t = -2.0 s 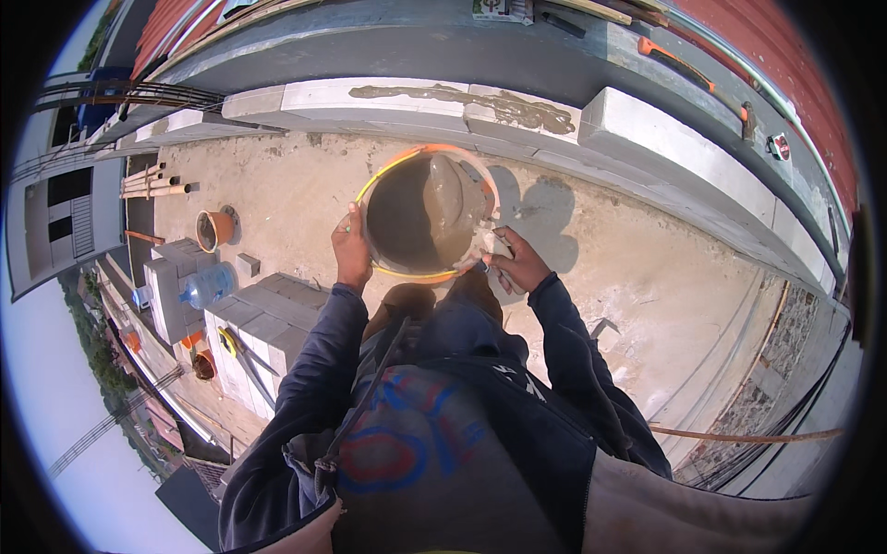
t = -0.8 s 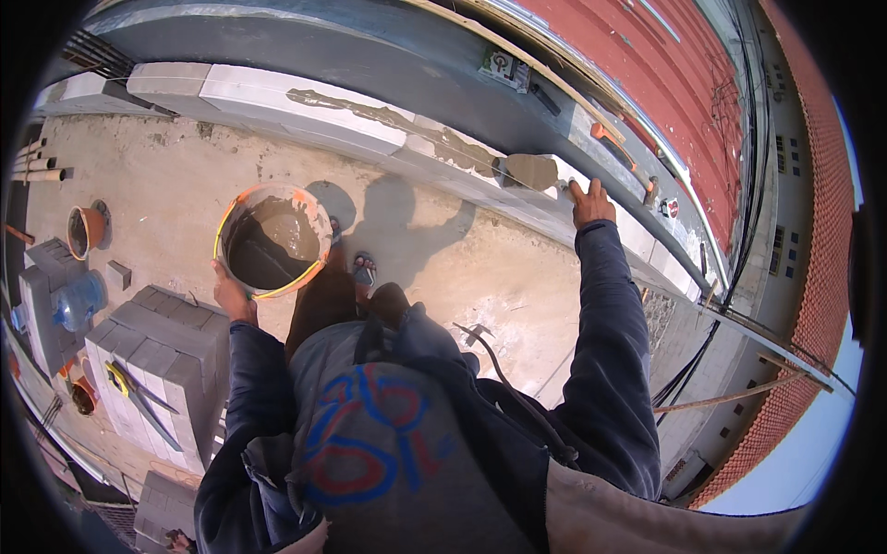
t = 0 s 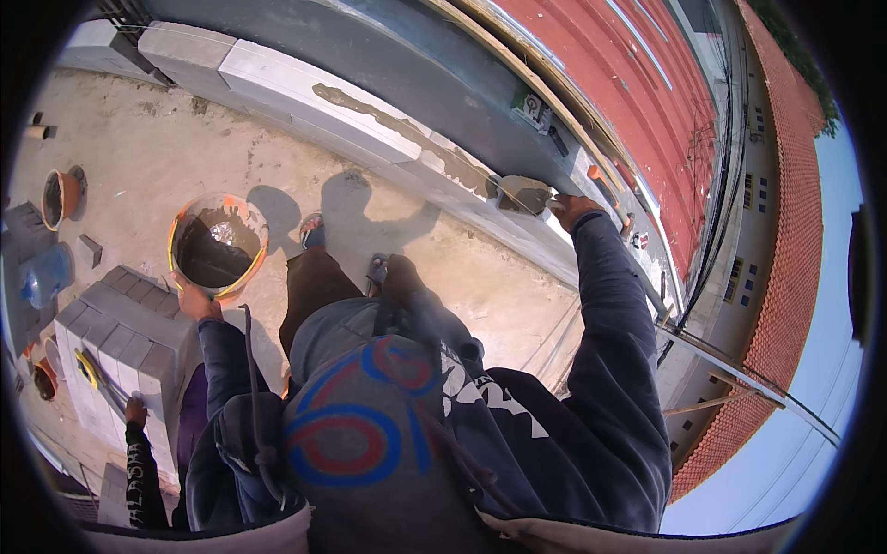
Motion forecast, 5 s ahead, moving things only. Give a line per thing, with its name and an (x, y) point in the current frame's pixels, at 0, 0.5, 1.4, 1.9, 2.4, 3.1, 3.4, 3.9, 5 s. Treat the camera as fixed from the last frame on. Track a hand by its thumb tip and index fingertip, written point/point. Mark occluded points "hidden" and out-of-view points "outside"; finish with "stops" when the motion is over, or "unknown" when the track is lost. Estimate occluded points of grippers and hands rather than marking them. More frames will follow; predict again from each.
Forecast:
orange mortar bucket with yellow handle: (219, 248) (252, 269) (437, 277) (473, 282) (441, 270) (449, 280) stops
metal trowel with wooden handle: (535, 197) (604, 223) (478, 276) hidden hidden hidden hidden (449, 293) (449, 293)
left hand: (173, 271)/(190, 273) (208, 297)/(226, 292) (392, 267)/(410, 261) (443, 269)/(453, 284) (358, 363)/(337, 354) (324, 360)/(303, 353) (312, 292)/(293, 284) (297, 162)/(297, 156) (273, 292)/(283, 285)
right hand: (557, 209)/(560, 200) (620, 236)/(623, 223) (505, 306)/(501, 294) (471, 306)/(478, 301) (455, 295)/(454, 287) (410, 257)/(411, 257) (403, 243)/(401, 245) (368, 309)/(372, 311) (170, 308)/(166, 305)

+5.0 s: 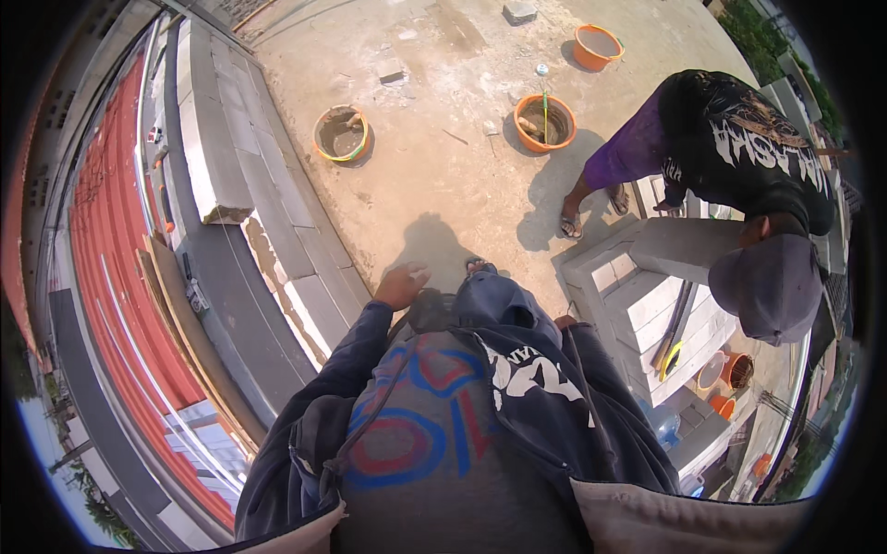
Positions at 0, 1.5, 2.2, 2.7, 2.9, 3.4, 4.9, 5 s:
long light-grey concrete block: (686, 249) (686, 249) (590, 234) (507, 292) (452, 346) (324, 371) (284, 343) (287, 336)
left hand: (426, 277)/(422, 270) (405, 288)/(403, 274) (482, 184)/(505, 184) (425, 284)/(441, 273) (397, 361)/(417, 351) (377, 428)/(380, 409) (344, 423)/(346, 405) (348, 424)/(348, 409)
right hand: (550, 309)/(552, 313) (619, 291)/(653, 282) (651, 258)/(642, 198) (590, 281)/(554, 227) (527, 308)/(478, 279) (344, 317)/(326, 330) (278, 309)/(252, 299) (260, 289)/(263, 258)

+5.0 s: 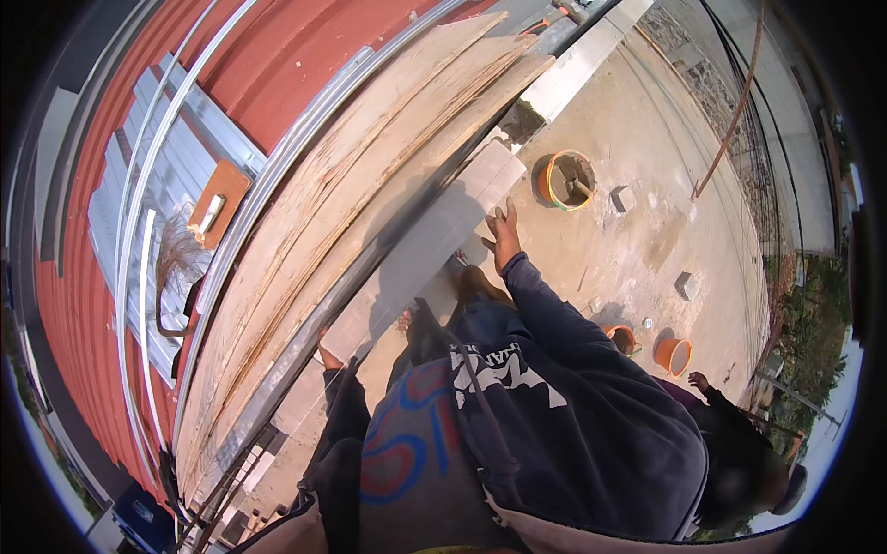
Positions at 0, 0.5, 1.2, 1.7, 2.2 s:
long light-grey concrete block: (420, 249) (431, 237) (449, 226) (447, 222) (430, 226)
left hand: (322, 330)/(337, 320) (342, 321)/(352, 313) (365, 306)/(370, 298) (355, 300)/(363, 290) (408, 351)/(405, 345)
right hand: (481, 216)/(503, 198) (478, 183)/(505, 179) (500, 157)/(520, 153) (538, 115)/(564, 107) (528, 36)/(538, 21)

